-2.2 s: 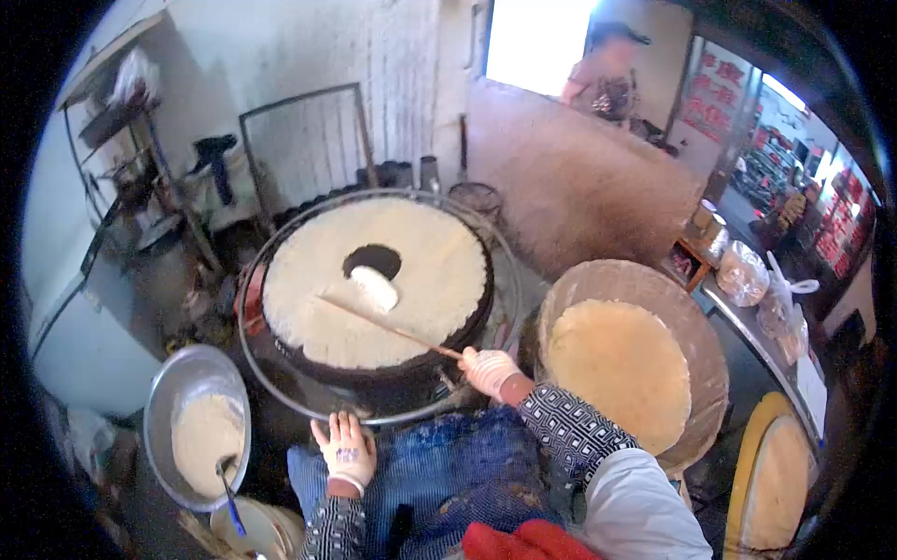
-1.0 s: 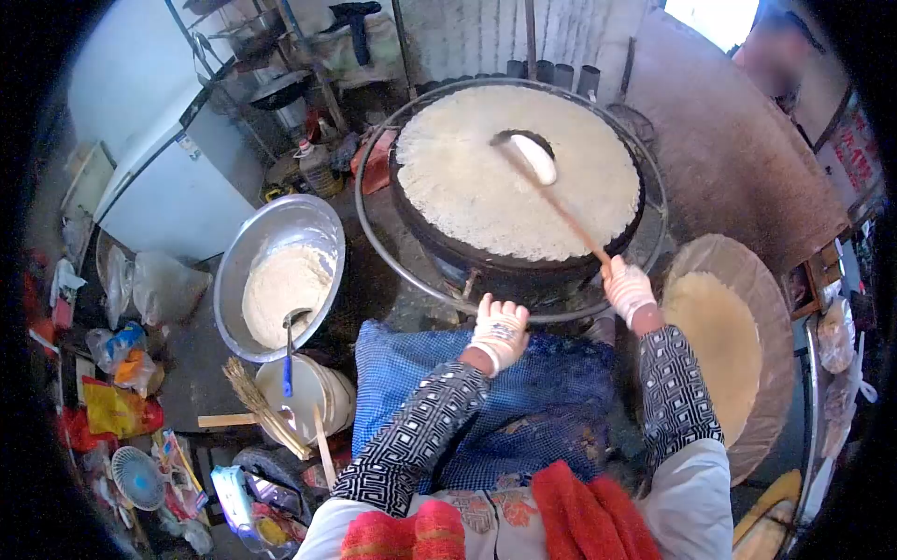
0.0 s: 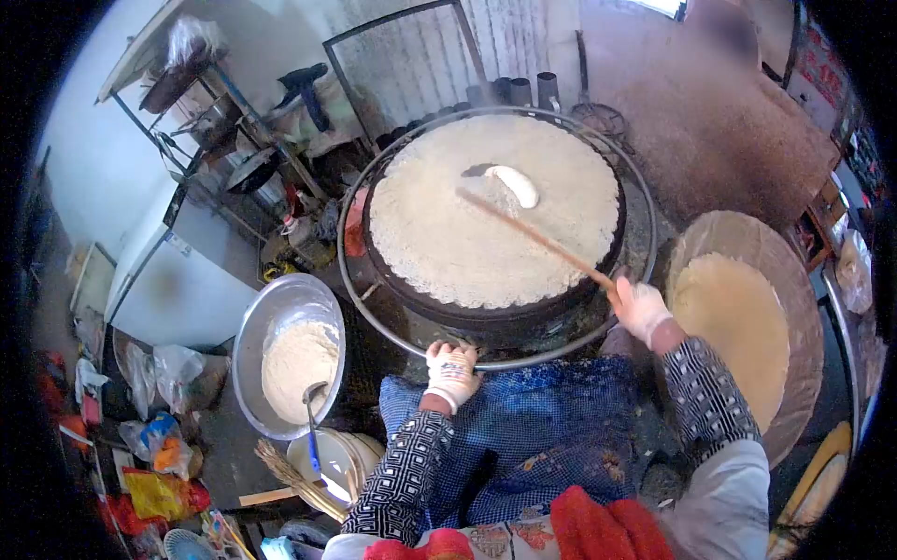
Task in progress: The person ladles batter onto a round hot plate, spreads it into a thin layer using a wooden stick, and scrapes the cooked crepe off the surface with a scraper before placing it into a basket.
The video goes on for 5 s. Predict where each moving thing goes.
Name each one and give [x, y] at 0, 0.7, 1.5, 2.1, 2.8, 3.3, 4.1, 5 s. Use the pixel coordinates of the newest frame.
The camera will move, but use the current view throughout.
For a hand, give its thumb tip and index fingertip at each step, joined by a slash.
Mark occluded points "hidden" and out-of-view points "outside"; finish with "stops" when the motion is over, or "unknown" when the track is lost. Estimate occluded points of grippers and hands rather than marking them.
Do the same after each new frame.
short wooden spreading stick: [538, 239] [496, 251] [513, 251] [498, 285] [506, 299] [481, 286] [425, 293] [565, 244]
metal ladle with blue handle: [311, 421] [311, 421] [311, 421] [317, 414] [340, 290] [454, 262] [319, 398] [315, 398]
left hand: [480, 373]/[471, 355] [391, 328]/[394, 329] [529, 410]/[524, 378] [330, 437]/[317, 427] [365, 351]/[345, 329] [491, 299]/[481, 288] [313, 406]/[318, 406] [426, 351]/[420, 346]
right hand: [615, 293]/[625, 291] [555, 309]/[557, 297] [538, 301]/[537, 288] [517, 335]/[511, 319] [518, 362]/[517, 343] [499, 359]/[495, 342] [477, 344]/[473, 321] [579, 319]/[581, 301]

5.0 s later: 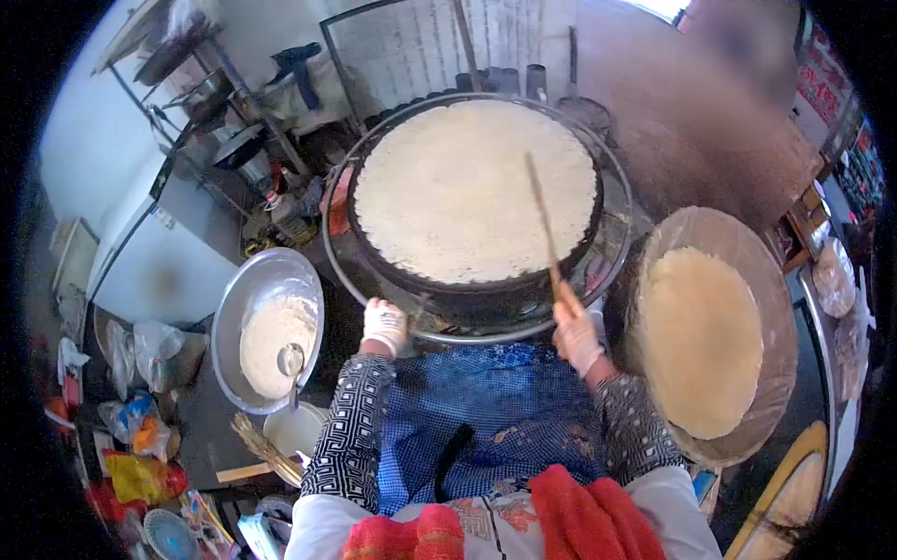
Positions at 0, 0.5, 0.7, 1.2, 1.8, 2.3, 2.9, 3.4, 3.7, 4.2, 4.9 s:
short wooden spreading stick: [544, 227] [530, 226] [430, 271] [514, 220] [529, 216] [491, 242] [460, 244] [539, 217] [424, 279] [549, 208] [488, 266]
left hand: [401, 327]/[396, 323] [459, 397]/[445, 368] [482, 416]/[476, 391] [389, 334]/[383, 301] [489, 351]/[477, 340] [461, 350]/[447, 338] [467, 351]/[456, 340] [399, 327]/[396, 310] [471, 347]/[470, 330] [382, 320]/[378, 297] [424, 337]/[419, 330]
right hand: [554, 302]/[556, 285] [544, 305]/[544, 286] [476, 342]/[474, 323] [540, 292]/[543, 273] [581, 280]/[572, 249] [537, 304]/[531, 293] [550, 307]/[531, 271] [564, 281]/[563, 259] [490, 341]/[485, 318] [582, 270]/[581, 244] [570, 327]/[557, 300]

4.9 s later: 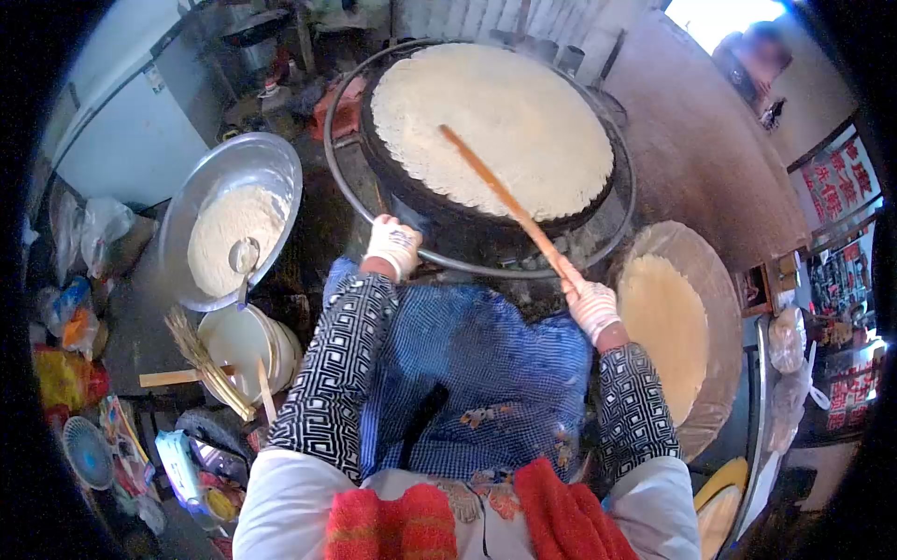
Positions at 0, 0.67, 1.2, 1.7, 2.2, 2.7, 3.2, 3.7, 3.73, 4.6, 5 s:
short wooden spreading stick: [507, 200] [598, 132] [411, 130] [202, 316] [155, 357] [155, 357] hidden hidden hidden hidden hidden
long flat wooden scraper stick: [266, 392] [266, 392] [266, 392] [266, 392] [189, 341] [250, 424] [208, 424] [420, 180] [436, 190] [578, 253] [567, 288]
round rotating griddle with metal ring: [489, 140] [488, 166] [488, 108] [493, 131] stops
left hand: [413, 256]/[409, 248] [329, 142]/[332, 141] [420, 200]/[413, 205] [429, 278]/[424, 260] [361, 266]/[354, 252] [272, 235]/[266, 240] [297, 261]/[289, 257] [420, 322]/[404, 286] [426, 323]/[409, 288] [587, 312]/[600, 259] [585, 331]/[597, 305]
right hand: [564, 285]/[561, 256] [614, 173]/[614, 161] [482, 247]/[476, 234] [253, 303]/[274, 339] [195, 343]/[218, 382] outside outside [503, 429]/[493, 406] [503, 421]/[496, 404] [574, 418]/[588, 384] [573, 444]/[584, 420]

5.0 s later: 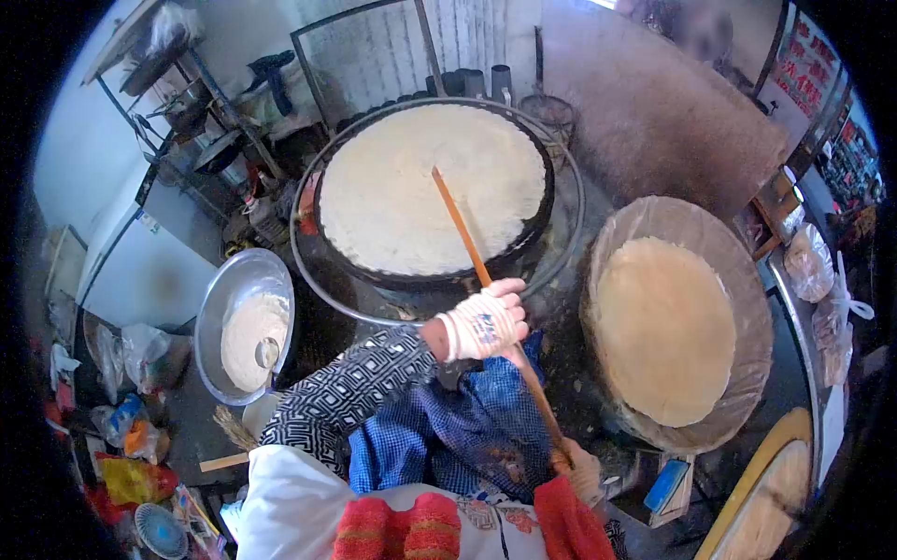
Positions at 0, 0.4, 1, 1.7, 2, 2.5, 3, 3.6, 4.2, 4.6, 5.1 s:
long flat wooden scraper stick: [502, 319] [526, 290] [356, 284] [487, 248] [387, 261] [497, 263] [412, 266] [512, 205] [446, 303] [525, 302] [394, 267]
left hand: [513, 358]/[516, 331] [515, 279]/[518, 231] [341, 274]/[327, 237] [469, 236]/[466, 201] [372, 253]/[360, 215] [473, 260]/[472, 205] [397, 255]/[387, 214] [364, 318]/[356, 314] [461, 391]/[460, 357] [518, 283]/[521, 236] [384, 254]/[372, 224]
right hand: [553, 459]/[561, 434] [520, 377]/[534, 361] [397, 337]/[399, 308] [489, 322]/[496, 311] [421, 325]/[423, 305] [498, 379]/[517, 353] [438, 338]/[444, 315] [534, 286]/[543, 260] [506, 414]/[514, 384] [524, 405]/[532, 390] [435, 332]/[437, 313]

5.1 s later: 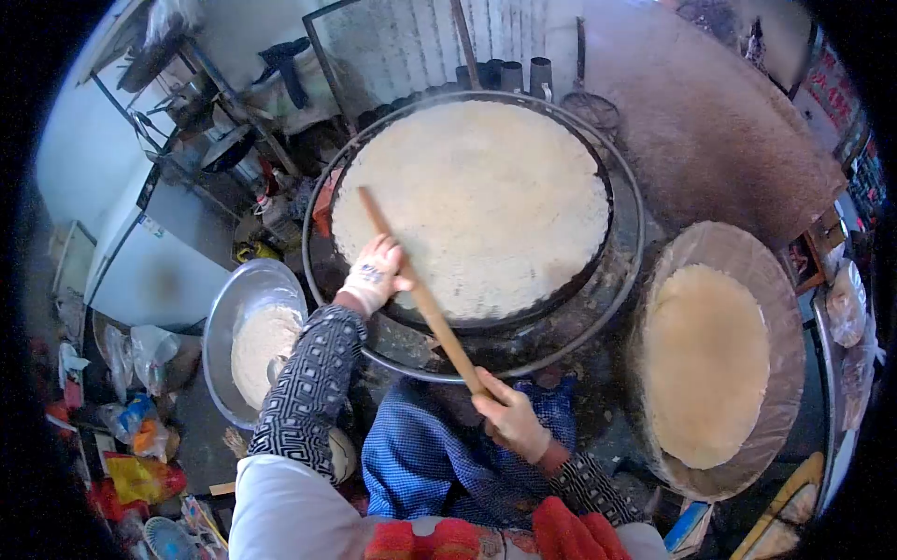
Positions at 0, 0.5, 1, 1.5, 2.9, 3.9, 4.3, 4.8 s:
long flat wooden scraper stick: [423, 298] [547, 324] [468, 267] [373, 353] [361, 318] [571, 358] [464, 322] [482, 343]
left hand: [414, 291]/[398, 251] [539, 327]/[537, 266] [464, 248]/[453, 213] [364, 342]/[341, 301] [402, 367]/[392, 360] [564, 352]/[568, 298] [457, 312]/[443, 266] [485, 369]/[469, 304]
right hand: [476, 398]/[478, 371] [556, 467]/[580, 437] [504, 367]/[500, 349] [446, 438]/[450, 403] [443, 421]/[449, 392] [579, 479]/[583, 455] [514, 442]/[512, 416] [539, 472]/[553, 440]

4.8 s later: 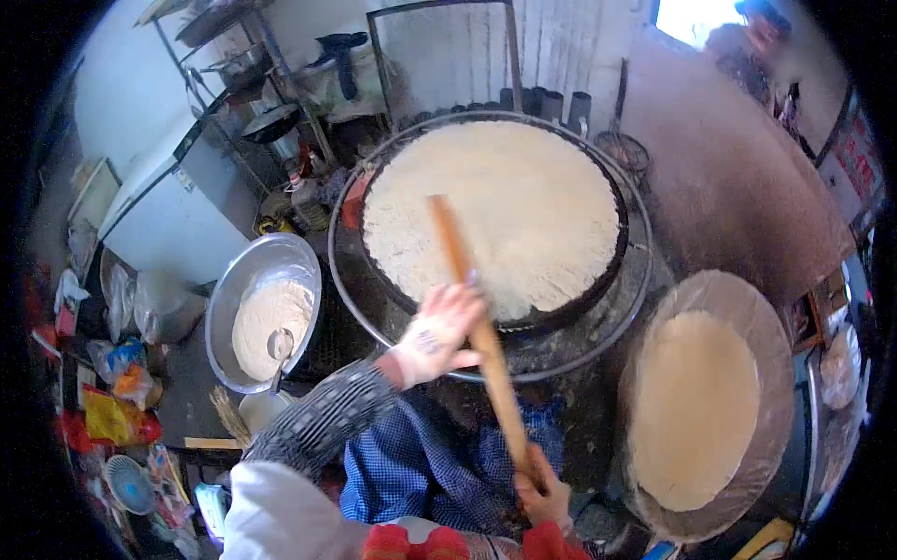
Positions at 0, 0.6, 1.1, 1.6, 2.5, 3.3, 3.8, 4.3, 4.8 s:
long flat wooden scraper stick: [486, 339] [480, 250] [405, 318] [467, 323] [481, 296] [593, 362] [435, 306] [445, 282] [325, 388]
left hand: [486, 362]/[482, 300] [481, 249]/[479, 212] [369, 334]/[359, 304] [486, 407]/[478, 382] [482, 289]/[481, 245] [594, 353]/[605, 300] [430, 297]/[420, 252] [397, 352]/[387, 341] [513, 449]/[513, 417]
right hand: [518, 474]/[536, 445] [498, 338]/[504, 321] [482, 422]/[489, 389] [519, 438]/[534, 410] [501, 414]/[502, 396] [566, 488]/[589, 468] [478, 412]/[490, 383] [509, 382]/[517, 348] [457, 469]/[449, 446]

